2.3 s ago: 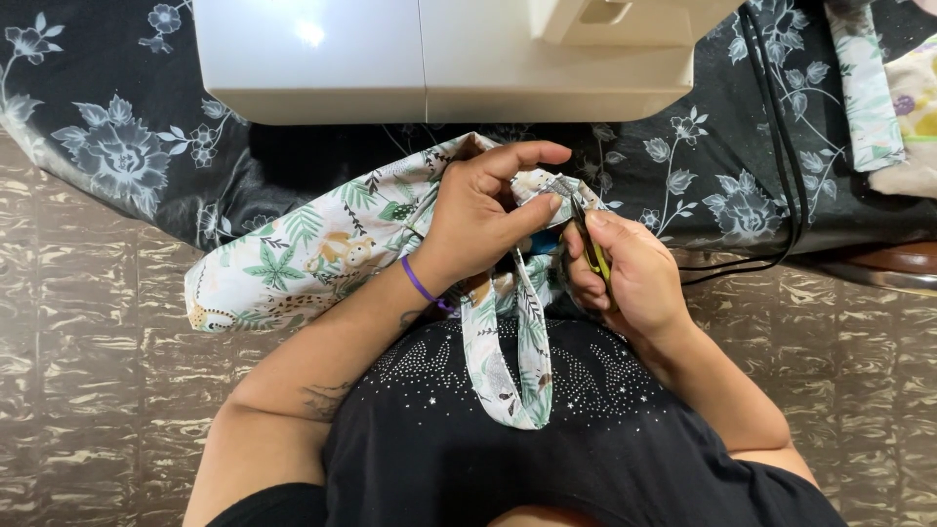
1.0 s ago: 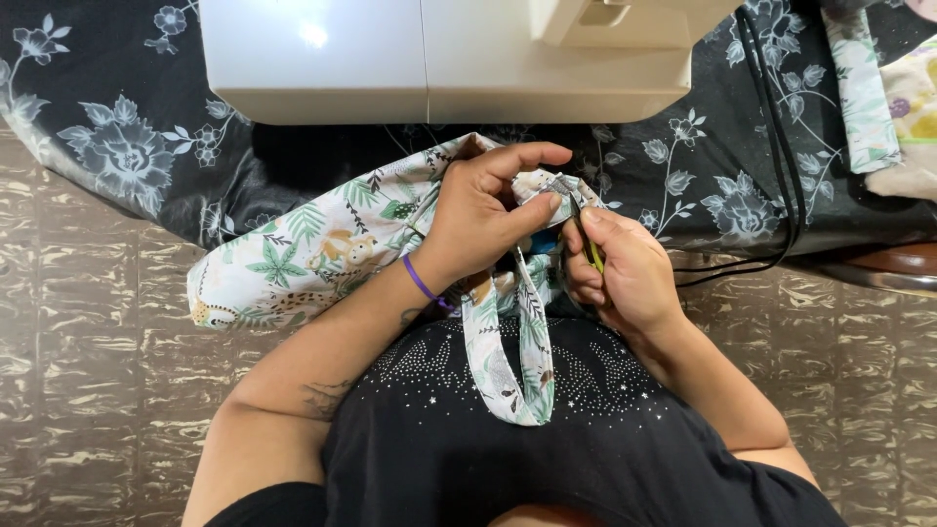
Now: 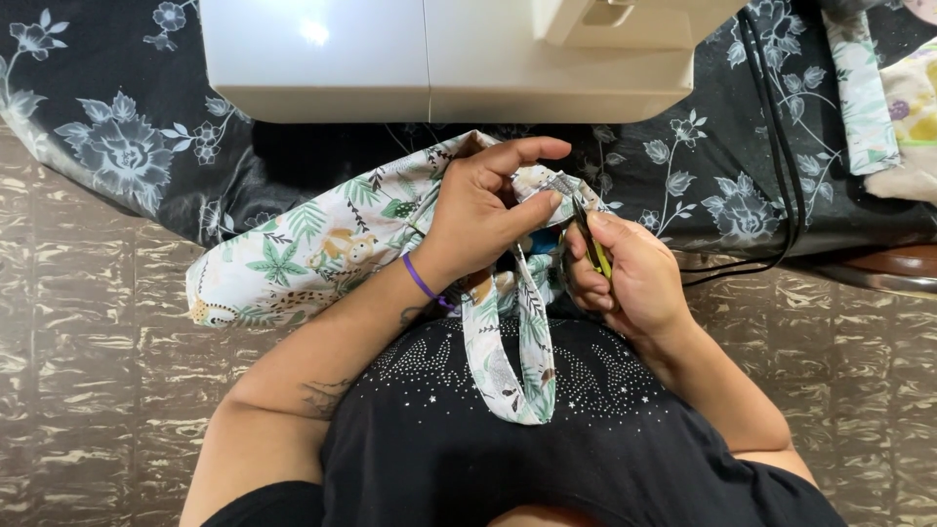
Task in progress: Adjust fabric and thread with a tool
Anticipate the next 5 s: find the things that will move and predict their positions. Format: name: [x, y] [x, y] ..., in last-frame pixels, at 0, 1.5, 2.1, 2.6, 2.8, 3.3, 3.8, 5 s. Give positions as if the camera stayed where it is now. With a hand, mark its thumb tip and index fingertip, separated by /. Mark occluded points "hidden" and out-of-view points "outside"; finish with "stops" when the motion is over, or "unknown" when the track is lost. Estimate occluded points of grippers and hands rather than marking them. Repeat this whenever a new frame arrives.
white leaf-print fabric bag with strap: [401, 214] [401, 213] [403, 213] [404, 212] [403, 209] [404, 211] [406, 212] [476, 264]
yellow-handled thread snips: [591, 243] [590, 242] [588, 241] [595, 241] [632, 222] [608, 247] [573, 270] [656, 202]
left hand: [560, 195]/[567, 147] [557, 196]/[563, 146] [558, 193]/[566, 149] [560, 191]/[565, 147] [558, 191]/[561, 152] [560, 195]/[570, 176] [553, 204]/[556, 200] [569, 163]/[552, 194]
right hand: [595, 214]/[573, 249] [594, 216]/[571, 250] [595, 209]/[571, 242] [597, 211]/[576, 245] [588, 221]/[598, 215] [569, 214]/[576, 201] [571, 223]/[569, 229] [604, 218]/[612, 209]

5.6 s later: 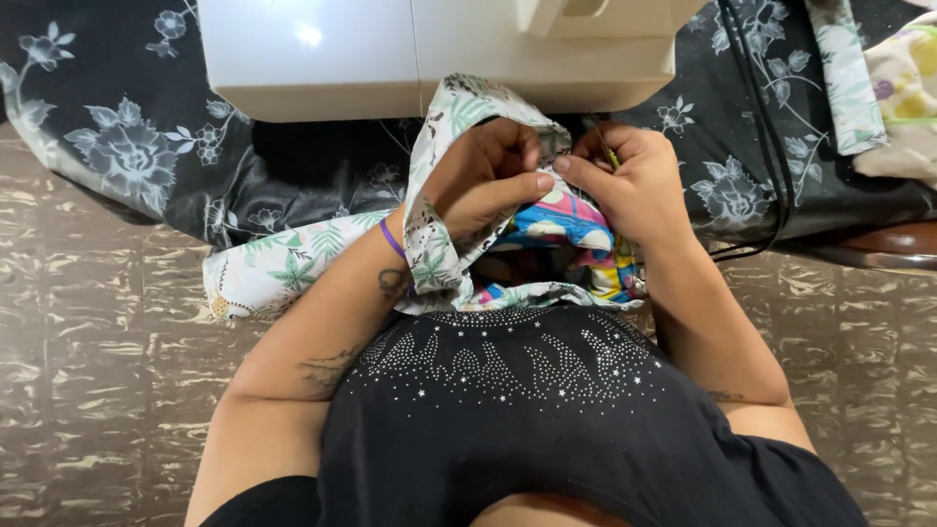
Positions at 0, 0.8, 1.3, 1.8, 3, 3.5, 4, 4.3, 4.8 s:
yellow-handled thread snips: [609, 154] [603, 279] [595, 279] [598, 277] [585, 269] [584, 266] stops
left hand: [558, 180]/[540, 164] [553, 221]/[565, 184] [549, 225]/[562, 182] [534, 212]/[573, 180] [542, 221]/[562, 181] stops
right hand: [555, 163]/[574, 169] [612, 251]/[570, 269] [597, 246]/[562, 268] [599, 245]/[566, 265] [585, 239]/[556, 260] stops

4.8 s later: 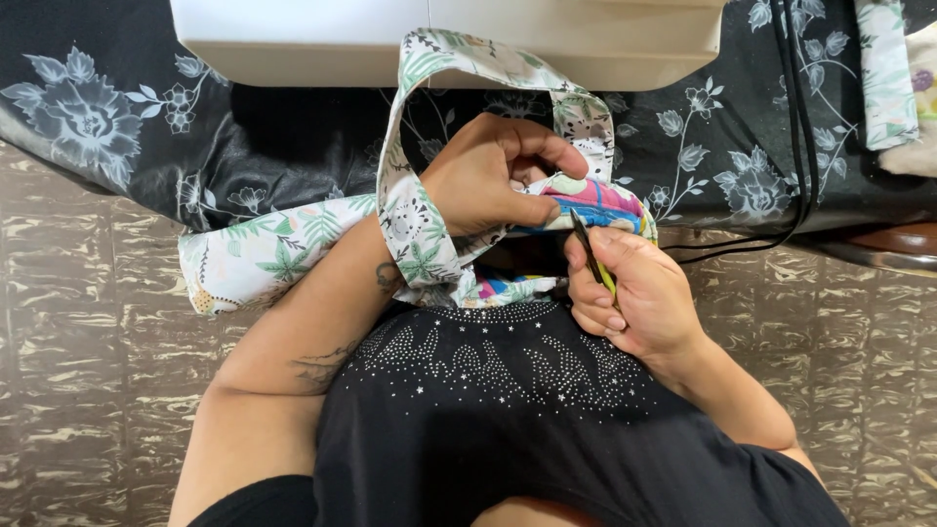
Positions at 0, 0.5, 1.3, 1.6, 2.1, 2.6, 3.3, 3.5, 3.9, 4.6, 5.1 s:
yellow-handled thread snips: [594, 262] [593, 260] [597, 257] [594, 254] [606, 258] [608, 258] [628, 266] [646, 267] [617, 263] [607, 262] [603, 260]
right hand: [596, 233]/[572, 258] [594, 231]/[570, 257] [599, 226]/[575, 256] [597, 225]/[573, 255] [609, 231]/[582, 257] [613, 232]/[585, 258] [634, 231]/[605, 259] [652, 231]/[620, 258] [620, 237]/[596, 260] [606, 234]/[581, 257] [604, 231]/[580, 257]

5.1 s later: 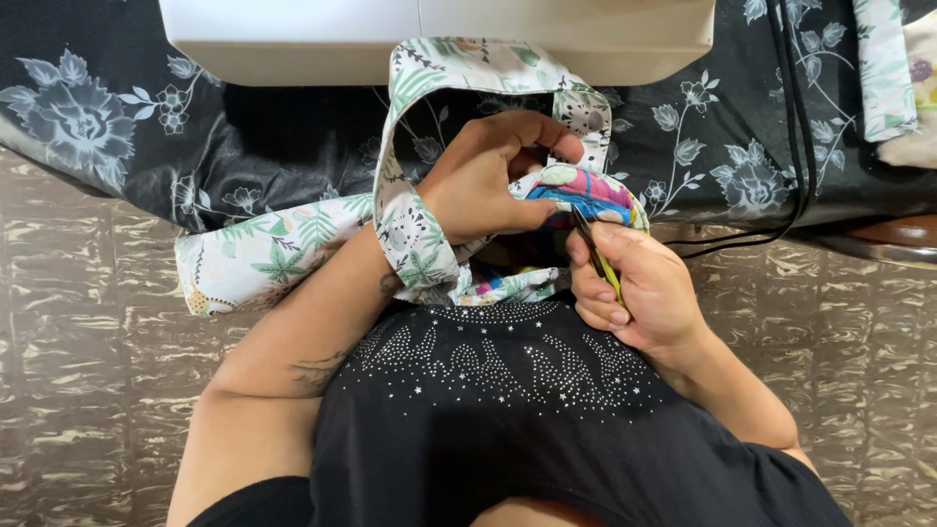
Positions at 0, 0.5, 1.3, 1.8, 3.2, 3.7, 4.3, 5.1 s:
yellow-handled thread snips: [599, 256] [598, 256] [596, 255] [598, 254] [587, 253] [577, 238] [577, 237] [592, 252]
right hand: [600, 227]/[576, 253] [600, 226]/[575, 253] [603, 224]/[575, 252] [603, 219]/[576, 249] [587, 225]/[565, 251] [579, 220]/[562, 254] [577, 220]/[564, 261] [592, 221]/[568, 250]

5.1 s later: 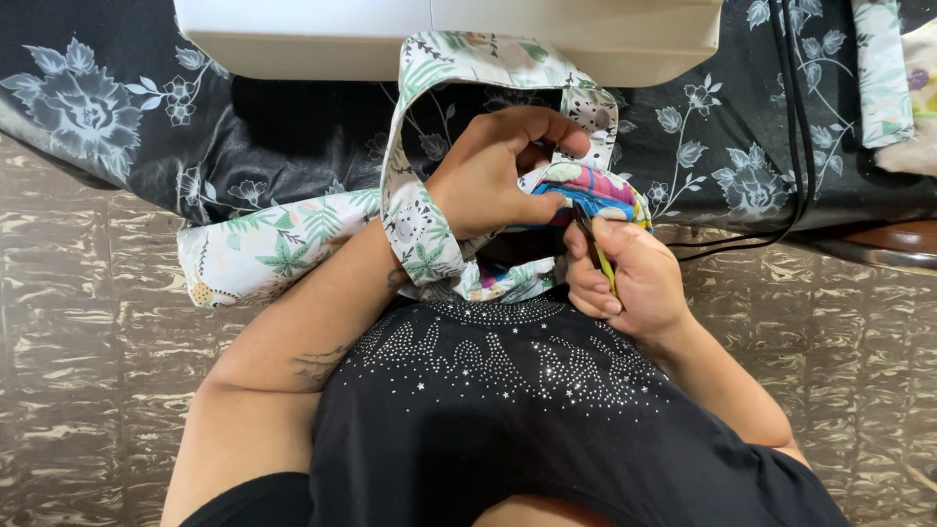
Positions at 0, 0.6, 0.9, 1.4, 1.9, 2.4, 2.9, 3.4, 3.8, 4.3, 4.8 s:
white leaf-print fabric bag with strap: [426, 243] [426, 242] [422, 235] [442, 213] [434, 228] [428, 233] [408, 225] [414, 212] [424, 217] [413, 223] [412, 219]
yellow-handled thread snips: [597, 253] [604, 253] [674, 194] [678, 144] [644, 162] [644, 158] [630, 163] [629, 217] [628, 273] [619, 241] [623, 241]
left hand: [564, 195]/[584, 141] [568, 192]/[583, 143] [582, 178]/[580, 140] [599, 146]/[596, 118] [576, 168]/[575, 138] [549, 161]/[585, 169] [561, 151]/[579, 132] [588, 183]/[596, 162] [594, 188]/[604, 125] [575, 178]/[589, 125] [577, 171]/[593, 131]
right hand: [598, 222]/[574, 251] [611, 227]/[579, 251] [657, 206]/[647, 194] [628, 152]/[638, 135] [584, 182]/[608, 186] [593, 156]/[605, 168] [568, 179]/[589, 163] [618, 211]/[599, 201] [643, 249]/[600, 220] [584, 196]/[591, 178] [602, 192]/[582, 194]

